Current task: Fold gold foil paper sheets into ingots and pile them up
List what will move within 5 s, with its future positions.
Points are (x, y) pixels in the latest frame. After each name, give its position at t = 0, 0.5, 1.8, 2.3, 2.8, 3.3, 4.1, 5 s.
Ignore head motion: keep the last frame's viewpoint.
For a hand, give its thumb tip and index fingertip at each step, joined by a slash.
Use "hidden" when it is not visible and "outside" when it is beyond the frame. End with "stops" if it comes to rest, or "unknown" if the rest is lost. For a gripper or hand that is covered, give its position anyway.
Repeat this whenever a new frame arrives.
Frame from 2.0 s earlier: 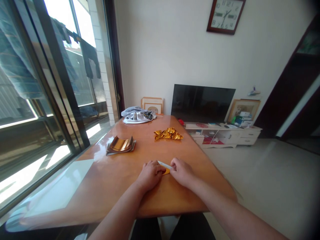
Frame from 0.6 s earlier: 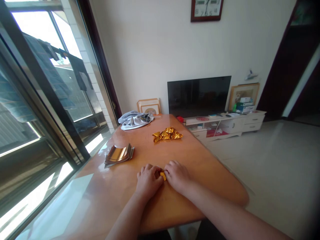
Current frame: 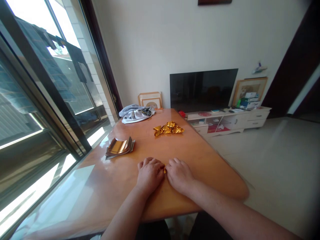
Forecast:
folded gold foil paper: (165, 171) (167, 169) (165, 170) (161, 219) outside outside outside outside
left hand: (163, 170)/(166, 171) (163, 170)/(166, 169) (163, 169)/(164, 166) (163, 209)/(163, 212) (150, 230)/(155, 235) outside unknown
right hand: (168, 171)/(168, 173) (173, 163)/(173, 166) (170, 170)/(173, 171) (168, 211)/(173, 209) (164, 239)/(169, 238) outside outside outside

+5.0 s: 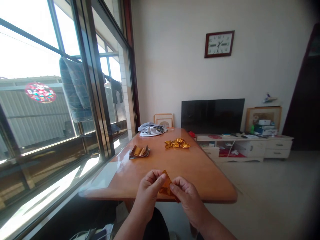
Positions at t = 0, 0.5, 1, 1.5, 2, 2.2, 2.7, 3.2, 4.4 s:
folded gold foil paper: (167, 187) (170, 192) (174, 196) (176, 199) (177, 197) (177, 197) (177, 196) (176, 196) (178, 203)
left hand: (165, 176)/(164, 178) (169, 181)/(168, 185) (174, 184)/(171, 188) (173, 181)/(169, 180) (175, 183)/(174, 184) (176, 183)/(173, 184) (177, 184)/(175, 186) (175, 184)/(175, 190) (178, 186)/(175, 194)
right hand: (172, 184)/(174, 192) (175, 180)/(173, 183) (176, 183)/(176, 186) (178, 182)/(178, 186) (179, 181)/(179, 186) (180, 183)/(179, 187) stops

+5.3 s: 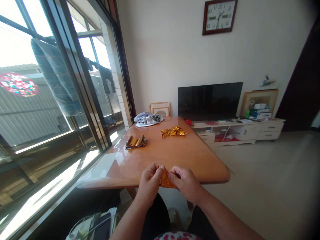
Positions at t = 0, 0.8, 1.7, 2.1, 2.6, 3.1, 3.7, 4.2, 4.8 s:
folded gold foil paper: (166, 180) (161, 172) (169, 176) (171, 179) (169, 184) (168, 185) (164, 179) (165, 180) (168, 179)
left hand: (164, 167)/(163, 174) (154, 165)/(156, 171) (168, 175)/(169, 176) (172, 176)/(171, 177) (172, 174)/(169, 176) (171, 174)/(168, 177) (165, 170)/(162, 173) (166, 170)/(164, 173) (169, 174)/(166, 177)
right hand: (168, 174)/(171, 181) (171, 172)/(173, 178) (173, 174)/(174, 177) (172, 177)/(173, 180) (173, 175)/(172, 177) (172, 174)/(171, 178) (171, 174)/(166, 174) (170, 171)/(167, 172) (171, 173)/(172, 176)

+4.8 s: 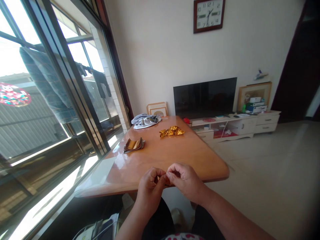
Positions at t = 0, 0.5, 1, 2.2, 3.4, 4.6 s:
folded gold foil paper: (166, 181) (167, 186) (167, 188) (166, 186) (167, 179) (166, 176)
left hand: (167, 176)/(165, 179) (168, 177)/(166, 181) (170, 177)/(166, 182) (167, 176)/(166, 180) (168, 175)/(170, 175) (167, 173)/(167, 173)

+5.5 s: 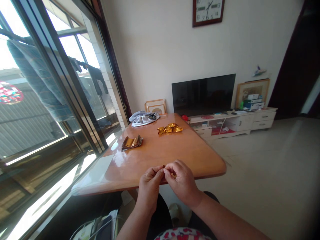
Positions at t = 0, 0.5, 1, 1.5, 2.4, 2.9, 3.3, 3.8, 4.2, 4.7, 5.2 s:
folded gold foil paper: (163, 173) (164, 173) (167, 173) (168, 180) (169, 168) (166, 167) (162, 167) (160, 168) (159, 170) (159, 170) (162, 173)
left hand: (165, 170)/(165, 169) (166, 171)/(166, 170) (168, 172)/(168, 170) (169, 171)/(169, 177) (149, 168)/(152, 166) (154, 173)/(152, 175) (153, 169)/(155, 170) (150, 169)/(151, 173) (149, 170)/(150, 173) (150, 170)/(150, 172) (152, 172)/(153, 168)
right hand: (168, 171)/(168, 173) (169, 170)/(168, 172) (171, 166)/(171, 166) (170, 168)/(169, 171) (177, 160)/(178, 161) (174, 161)/(175, 162) (174, 162)/(173, 164) (171, 167)/(170, 167) (170, 169)/(168, 168) (172, 166)/(171, 169) (171, 166)/(173, 167)

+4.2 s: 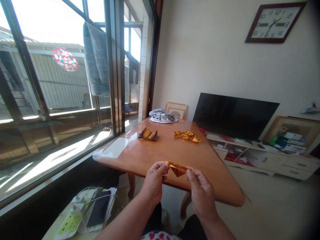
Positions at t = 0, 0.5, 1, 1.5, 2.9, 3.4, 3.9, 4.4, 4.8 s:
left hand: (169, 164)/(166, 168) (170, 165)/(167, 167) (173, 168)/(172, 164) (169, 164)/(169, 170) (167, 164)/(166, 166) (170, 166)/(169, 168) (175, 171)/(174, 171) (176, 175)/(175, 172) (172, 171)/(170, 165)

